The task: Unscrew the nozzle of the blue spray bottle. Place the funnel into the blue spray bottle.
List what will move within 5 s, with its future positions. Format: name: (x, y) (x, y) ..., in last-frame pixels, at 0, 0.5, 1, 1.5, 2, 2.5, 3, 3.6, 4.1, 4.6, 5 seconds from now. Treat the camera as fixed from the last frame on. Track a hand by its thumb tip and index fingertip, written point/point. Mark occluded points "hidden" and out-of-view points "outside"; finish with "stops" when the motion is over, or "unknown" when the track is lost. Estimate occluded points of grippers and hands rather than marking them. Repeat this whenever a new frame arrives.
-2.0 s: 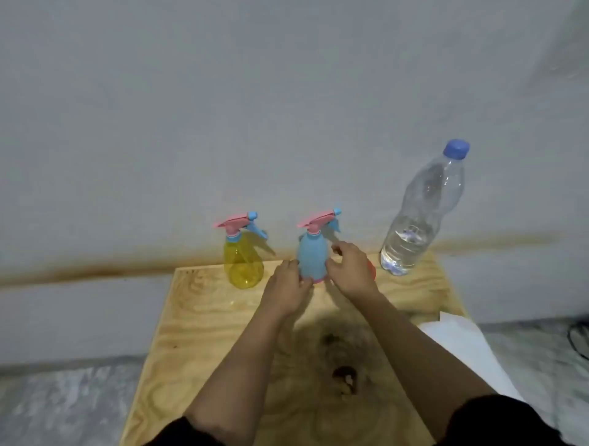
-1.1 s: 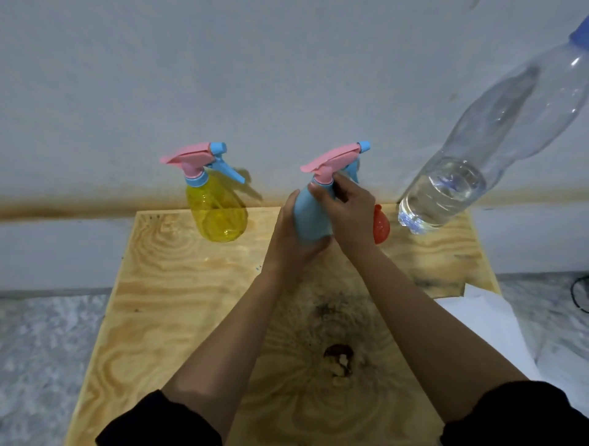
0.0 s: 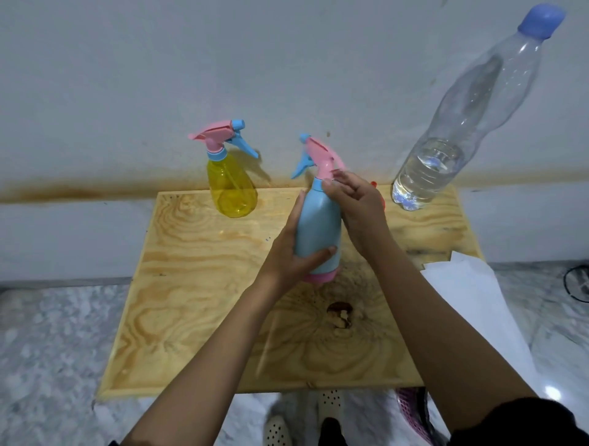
blue spray bottle body: (318, 232) (308, 237) (303, 240) (301, 247) (301, 241) (294, 244) (283, 249) (276, 255) stops
pink and blue spray nozzle: (320, 157) (315, 164) (327, 165) (331, 173) (327, 160) (388, 89) (337, 211) (328, 237) stops
red funnel: (380, 199) (380, 199) (380, 199) (380, 199) (380, 199) (380, 199) (380, 199) (380, 199) (361, 202) (361, 200) (353, 213)
left hand: (337, 245)/(303, 187) (326, 254)/(292, 194) (323, 253)/(290, 189) (322, 265)/(291, 202) (323, 257)/(288, 197) (315, 263)/(281, 205) (302, 266)/(265, 218) (303, 274)/(254, 227) (298, 269)/(256, 223) (296, 270)/(259, 227) (293, 259)/(262, 226)
right hand: (321, 184)/(321, 181) (325, 186)/(316, 174) (302, 198)/(308, 192) (304, 194)/(301, 190) (299, 180)/(294, 189) (362, 106)/(356, 109) (324, 226)/(332, 216) (318, 251)/(329, 243) (356, 210)/(374, 200) (346, 206)/(373, 188) (335, 222)/(365, 194)

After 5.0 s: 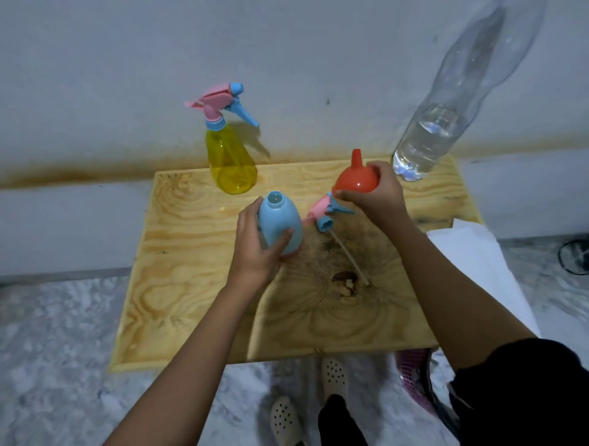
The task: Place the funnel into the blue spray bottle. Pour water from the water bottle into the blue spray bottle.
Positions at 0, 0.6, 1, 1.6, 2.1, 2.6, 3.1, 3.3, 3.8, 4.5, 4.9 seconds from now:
red funnel: (356, 177) (312, 202) (301, 198) (264, 181) (260, 182) (270, 184) stops
clear plastic water bottle: (467, 85) (467, 85) (467, 85) (467, 85) (467, 85) (467, 85) (467, 85) (467, 85) (472, 83) (471, 103) (468, 162)
blue bottle cap: outside outside outside outside outside outside outside outside outside outside (583, 29)
left hand: (297, 226)/(263, 197) (285, 225)/(261, 193) (286, 225)/(263, 193) (285, 227)/(266, 198) (284, 228)/(265, 201) (271, 246)/(260, 224) (342, 262)/(331, 239) (382, 220)/(369, 199) (527, 25)/outside (531, 63)/(495, 8) (536, 129)/(496, 58)
right hand: (337, 190)/(367, 162) (296, 218)/(327, 184) (285, 212)/(299, 168) (247, 203)/(253, 145) (248, 203)/(246, 148) (277, 211)/(285, 160) (402, 264)/(410, 238) (427, 238)/(435, 214) (446, 135)/(469, 116) (430, 141)/(464, 126) (424, 197)/(465, 170)

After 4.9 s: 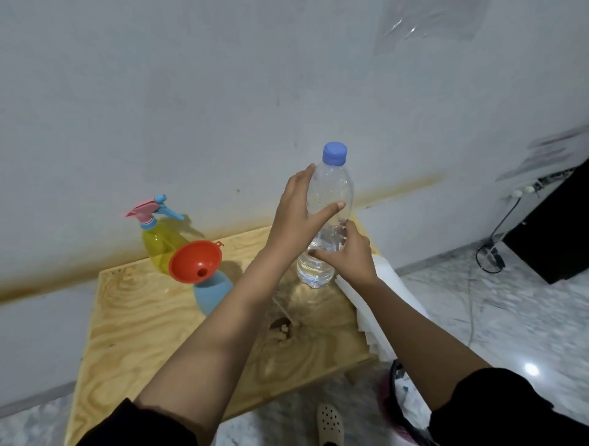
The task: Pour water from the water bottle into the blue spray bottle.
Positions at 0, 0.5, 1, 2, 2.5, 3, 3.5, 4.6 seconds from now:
clear plastic water bottle: (327, 221) (324, 260) (326, 257) (327, 258) (326, 259) (324, 255) (324, 250) (302, 238)
blue bottle cap: (335, 153) (336, 190) (335, 191) (337, 189) (337, 194) (277, 210) (272, 350) (293, 350)
left hand: (341, 200)/(312, 164) (343, 241)/(318, 194) (347, 190)/(342, 175) (358, 183)/(343, 166) (347, 191)/(340, 172) (300, 196)/(285, 188) (281, 355)/(272, 338) (301, 211)/(246, 193)
right hand: (309, 248)/(335, 223) (307, 273)/(336, 237) (309, 260)/(345, 204) (310, 261)/(347, 206) (310, 263)/(347, 209) (312, 262)/(349, 210) (310, 262)/(354, 210) (307, 284)/(311, 227)

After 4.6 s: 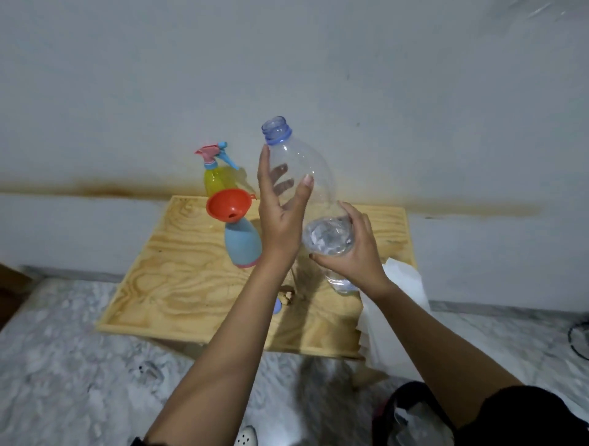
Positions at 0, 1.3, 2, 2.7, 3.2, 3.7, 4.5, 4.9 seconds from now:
clear plastic water bottle: (311, 204) (335, 230) (340, 222) (343, 220) (340, 226) (314, 230) (343, 194) (348, 203)
left hand: (309, 174)/(267, 144) (268, 209)/(252, 206) (269, 210)/(256, 208) (271, 205)/(262, 204) (269, 209)/(260, 208) (268, 194)/(250, 186) (351, 167)/(333, 130) (358, 188)/(341, 147)
right hand: (312, 256)/(336, 204) (345, 261)/(328, 200) (348, 251)/(328, 191) (352, 248)/(329, 186) (349, 256)/(329, 194) (328, 266)/(325, 204) (321, 236)/(356, 189) (324, 244)/(356, 199)

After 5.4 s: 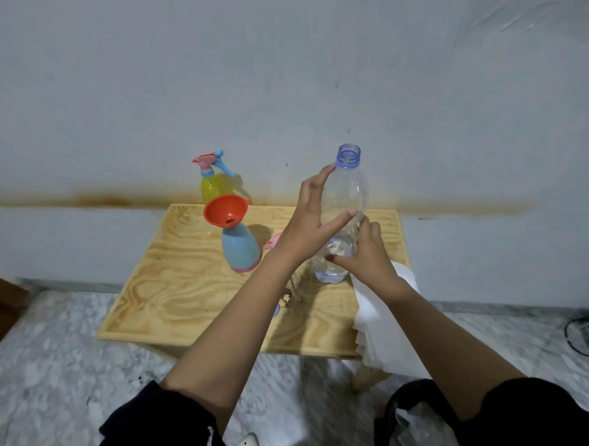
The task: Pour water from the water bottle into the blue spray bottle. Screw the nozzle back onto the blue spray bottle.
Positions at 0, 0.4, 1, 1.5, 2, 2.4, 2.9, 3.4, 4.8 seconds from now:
blue spray bottle body: (240, 248) (240, 248) (240, 248) (241, 251) (240, 244) (242, 244) (229, 247) (219, 246) (218, 246)
pink and blue spray nozzle: (273, 242) (273, 242) (273, 242) (273, 242) (273, 242) (273, 242) (273, 242) (273, 237) (175, 132)
red funnel: (225, 211) (225, 211) (225, 211) (224, 209) (256, 198) (285, 245) (284, 241) (296, 243) (296, 243)
left hand: (353, 209)/(335, 162) (327, 224)/(309, 193) (226, 253)/(207, 240) (241, 238)/(239, 225) (238, 242)/(231, 225) (247, 244)/(232, 219) (231, 247)/(217, 222) (221, 246)/(206, 221) (220, 245)/(206, 221)
right hand: (324, 255)/(354, 212) (344, 262)/(353, 251) (217, 236)/(256, 207) (208, 220)/(247, 199) (238, 206)/(278, 187) (272, 251)/(304, 234) (277, 244)/(303, 225) (273, 239)/(281, 233) (180, 158)/(185, 150)

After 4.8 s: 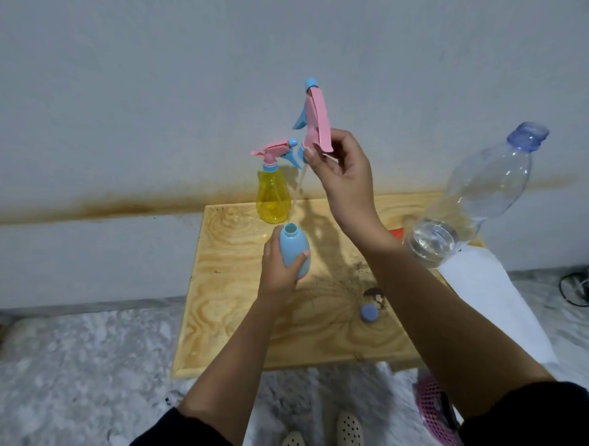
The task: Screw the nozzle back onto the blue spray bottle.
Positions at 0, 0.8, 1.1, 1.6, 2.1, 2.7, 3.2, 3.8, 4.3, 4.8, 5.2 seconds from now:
blue spray bottle body: (294, 250) (293, 250) (291, 253) (290, 252) (300, 243) (303, 225) (303, 218) (308, 218) (318, 239) (348, 255) (348, 274)
pink and blue spray nozzle: (315, 118) (282, 208) (289, 210) (289, 206) (301, 190) (315, 155) (303, 137) (321, 135) (327, 160) (375, 178) (370, 199)
left hand: (305, 249)/(282, 224) (306, 248)/(279, 227) (306, 251)/(280, 231) (307, 261)/(276, 232) (314, 254)/(284, 220) (322, 236)/(287, 190) (320, 233)/(284, 179) (331, 236)/(287, 177) (347, 254)/(301, 192) (376, 266)/(332, 218) (381, 280)/(322, 237)
right hand: (309, 150)/(315, 140) (287, 229)/(285, 217) (283, 234)/(291, 219) (285, 228)/(284, 218) (297, 207)/(292, 207) (305, 182)/(301, 176) (303, 171)/(302, 166) (303, 158)/(299, 159) (311, 179)/(306, 175) (316, 182)/(339, 154) (315, 187)/(324, 205)

